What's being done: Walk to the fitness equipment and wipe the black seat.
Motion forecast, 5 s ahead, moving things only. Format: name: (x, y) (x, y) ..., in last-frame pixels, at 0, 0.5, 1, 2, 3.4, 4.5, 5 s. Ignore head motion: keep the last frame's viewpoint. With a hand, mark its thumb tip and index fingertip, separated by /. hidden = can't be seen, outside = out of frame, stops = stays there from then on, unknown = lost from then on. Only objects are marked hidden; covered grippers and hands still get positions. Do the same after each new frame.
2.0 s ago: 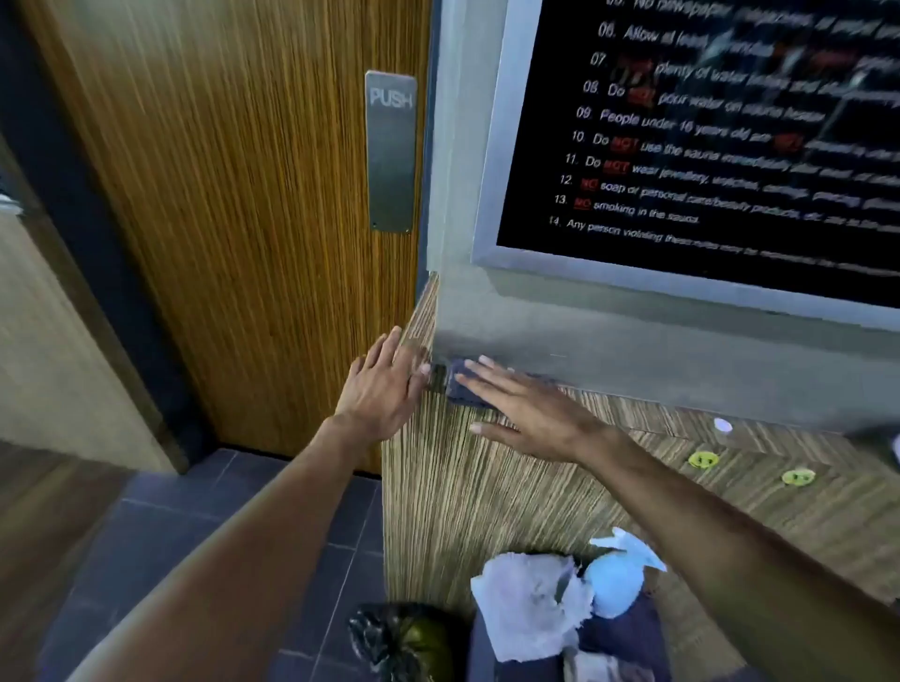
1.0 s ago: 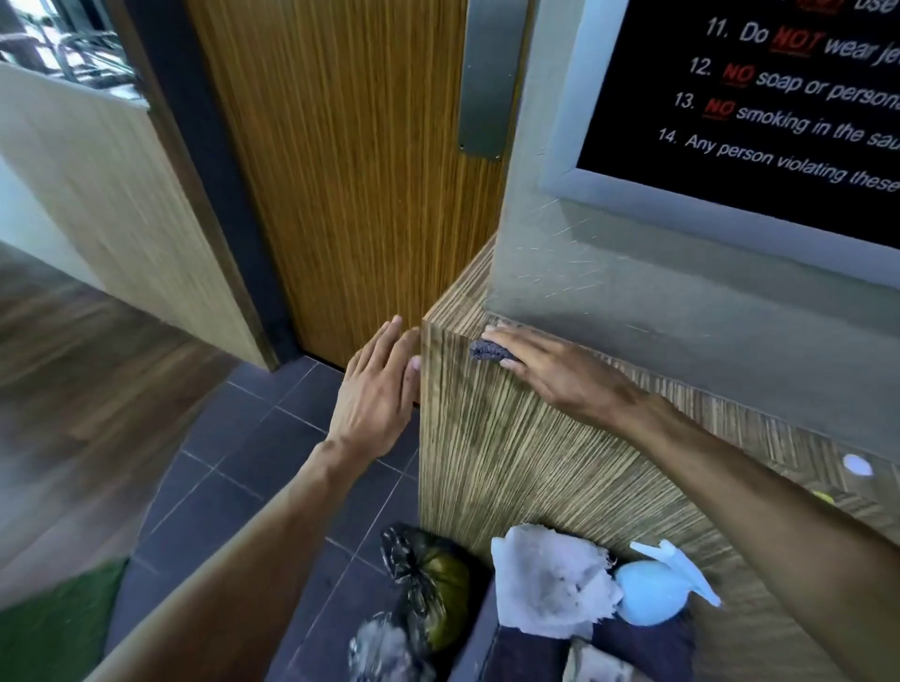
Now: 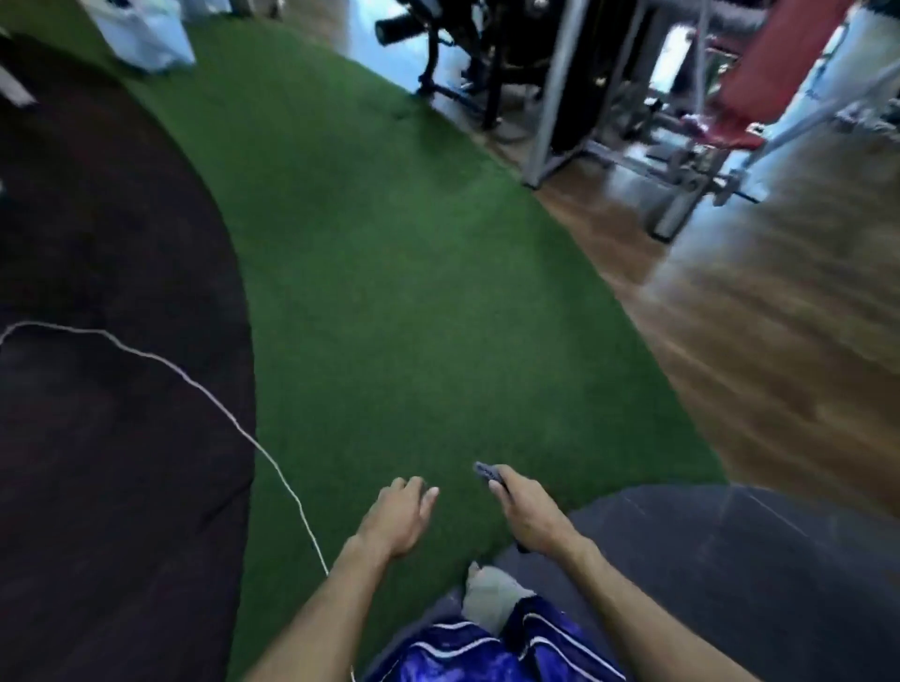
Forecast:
folded gray rag: (494, 480) (342, 335) (258, 244) (87, 74) outside outside outside
left hand: (431, 489)/(419, 496) (298, 362)/(302, 381) (222, 251)/(230, 268) (63, 78)/(75, 92) outside outside outside
right hand: (493, 483)/(484, 475) (339, 330)/(338, 338) (255, 241)/(259, 250) (82, 70)/(85, 79) outside outside outside

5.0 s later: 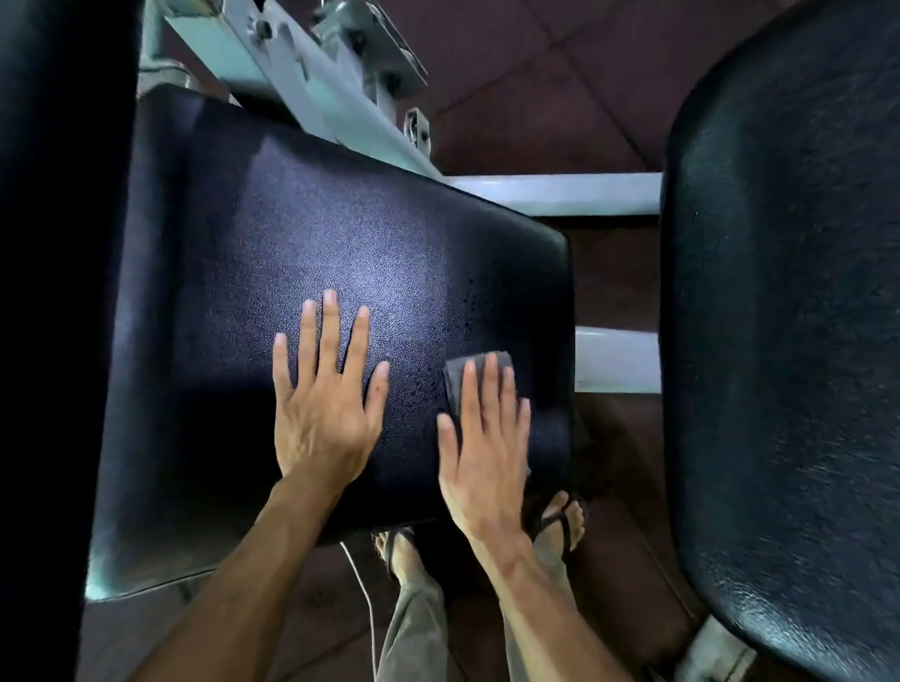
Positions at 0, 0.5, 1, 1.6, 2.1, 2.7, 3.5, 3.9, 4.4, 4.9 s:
folded gray rag: (481, 404) (461, 273) (518, 256) (538, 285) (550, 383) (441, 392) (386, 432) (406, 275) (369, 227) (312, 320)
left hand: (375, 365)/(351, 310) (375, 364)/(352, 308) (374, 362)/(352, 307) (371, 361)/(353, 307) (369, 360)/(352, 306) (368, 361)/(352, 307) (401, 426)/(388, 372) (441, 295)/(422, 242) (405, 221)/(379, 167) (357, 294)/(334, 242)
right hand: (447, 418)/(476, 368) (440, 303)/(454, 258) (495, 243)/(523, 215) (516, 278)/(547, 249) (532, 361)/(559, 326) (435, 386)/(450, 333) (512, 372)/(528, 328) stops

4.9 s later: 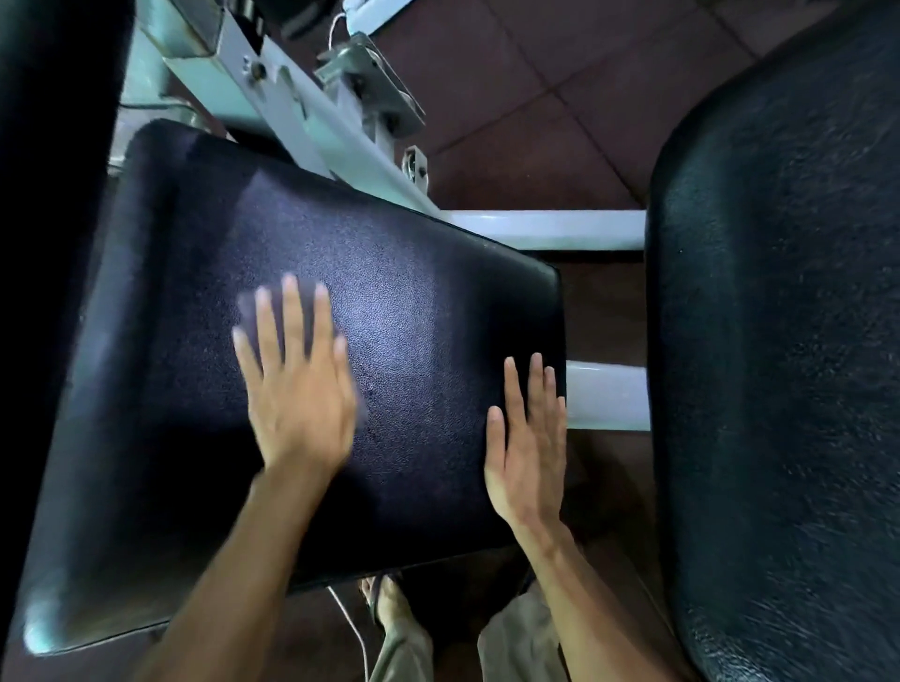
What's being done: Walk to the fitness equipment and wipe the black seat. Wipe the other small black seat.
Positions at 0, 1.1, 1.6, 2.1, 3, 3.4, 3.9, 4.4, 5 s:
folded gray rag: (292, 352) (444, 401) (448, 423) (506, 287) (475, 415) outside outside hidden hidden
left hand: (340, 325)/(319, 272) (480, 411)/(477, 357) (383, 369)/(359, 315) (390, 366)/(359, 310) (389, 375)/(364, 326) outside/(481, 673) outside unknown
right hand: (499, 409)/(518, 364) (503, 412)/(518, 368) (431, 414)/(465, 364) (490, 264)/(531, 243) (475, 408)/(491, 368) outside/(579, 664) outside unknown

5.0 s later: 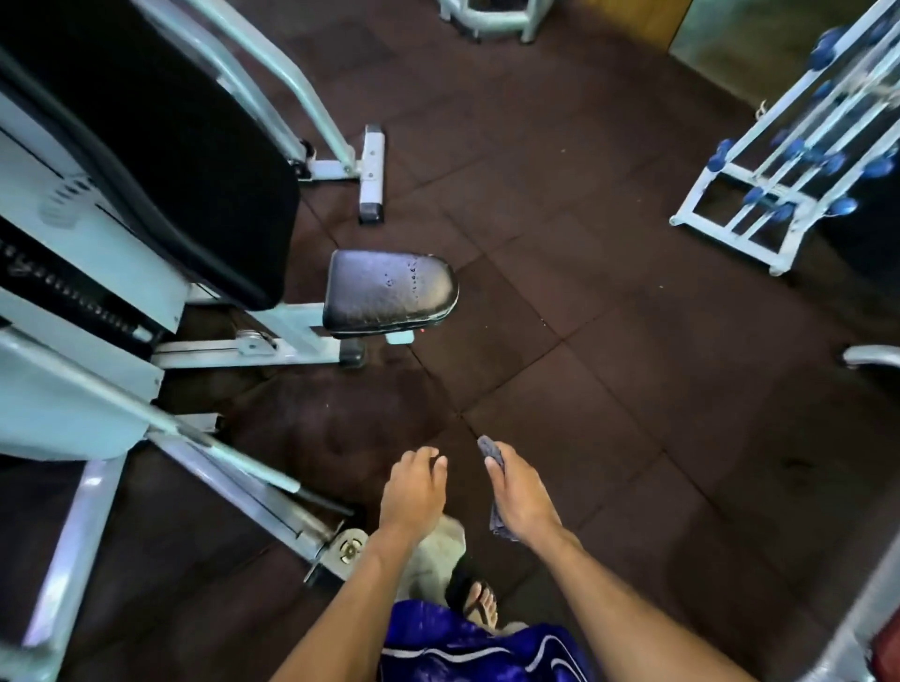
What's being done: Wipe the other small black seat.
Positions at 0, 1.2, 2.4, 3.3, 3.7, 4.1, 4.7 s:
folded gray rag: (495, 478) (414, 262) (388, 281) (360, 262) (351, 281) (365, 292) (360, 293)
left hand: (438, 453)/(436, 454) (369, 277)/(360, 263) (365, 278)/(359, 264) (367, 254)/(357, 243) (360, 278)/(353, 263) (374, 292)/(369, 275) (370, 291)/(366, 277)
right hand: (485, 453)/(481, 443) (403, 263)/(415, 251) (383, 286)/(387, 269) (416, 281)/(419, 264) (417, 281)/(428, 262) stops

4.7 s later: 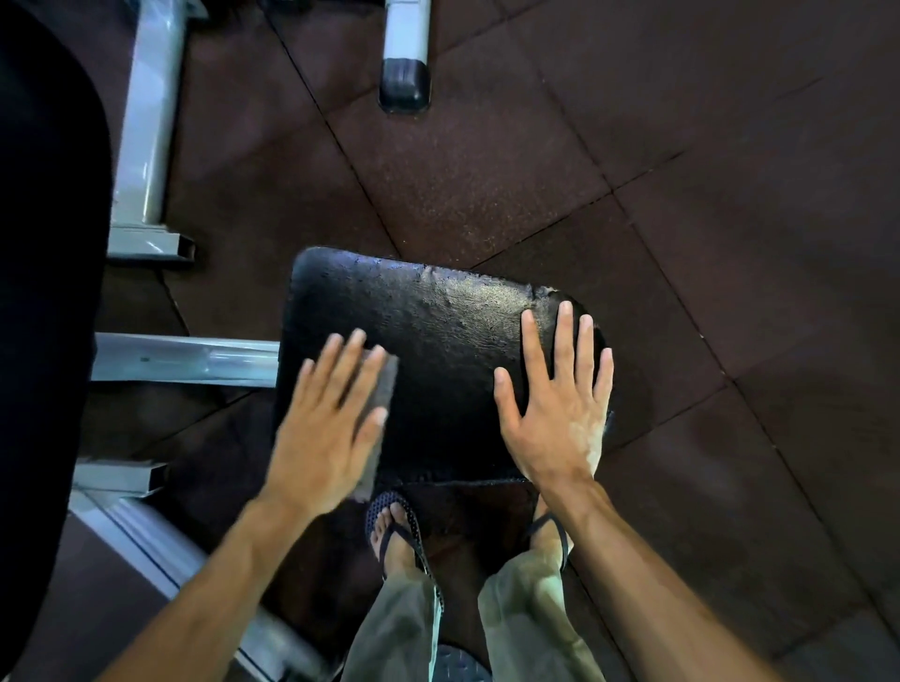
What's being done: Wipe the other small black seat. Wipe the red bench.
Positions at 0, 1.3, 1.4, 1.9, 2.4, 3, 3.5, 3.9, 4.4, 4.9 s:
folded gray rag: (354, 422) (463, 407) (460, 404) (552, 355) (541, 388) (565, 437) outside hidden hidden outside
left hand: (381, 405)/(373, 348) (415, 356)/(393, 303) (399, 353)/(377, 301) (404, 354)/(377, 302) (405, 355)/(376, 301) (495, 468)/(471, 403) outside unknown
right hand: (507, 371)/(539, 317) (488, 380)/(509, 327) (444, 389)/(465, 335) (516, 339)/(560, 290) (509, 396)/(539, 331) (563, 434)/(576, 382) outside unknown

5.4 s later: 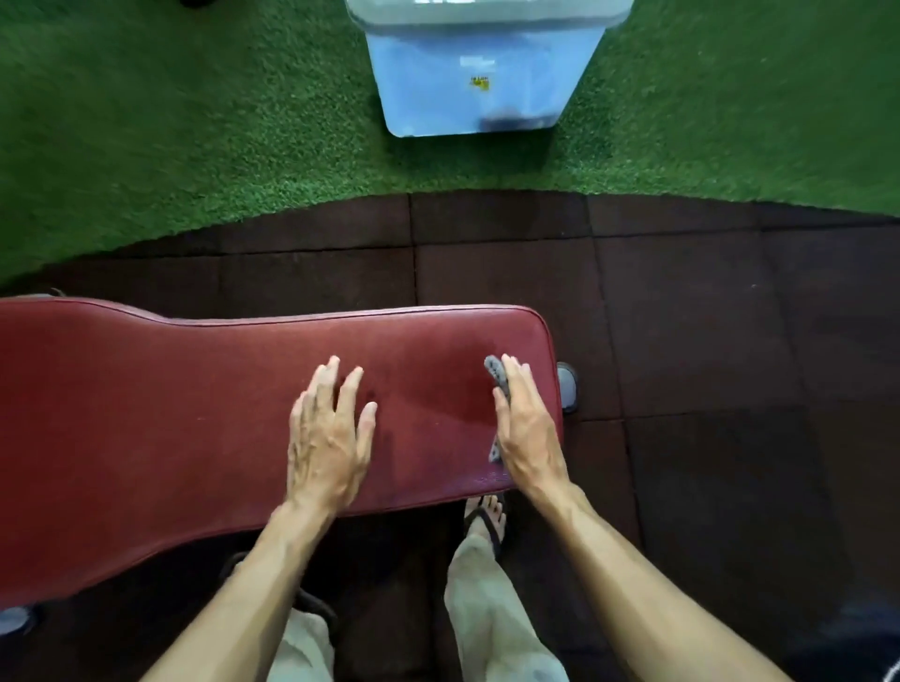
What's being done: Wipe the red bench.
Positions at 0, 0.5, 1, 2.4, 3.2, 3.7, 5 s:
folded gray rag: (499, 401) (478, 435) (421, 415) (404, 414) (386, 377) (299, 371) (235, 398)
left hand: (371, 407)/(356, 377) (346, 387)/(321, 344) (343, 385)/(321, 342) (365, 373)/(346, 340) (406, 373)/(386, 330) (320, 349)/(297, 311) (249, 377)/(228, 334)
right hand: (499, 392)/(507, 358) (463, 438)/(480, 397) (393, 433)/(398, 390) (456, 402)/(470, 363) (453, 406)/(471, 369) (384, 407)/(398, 367) (274, 411)/(294, 368)

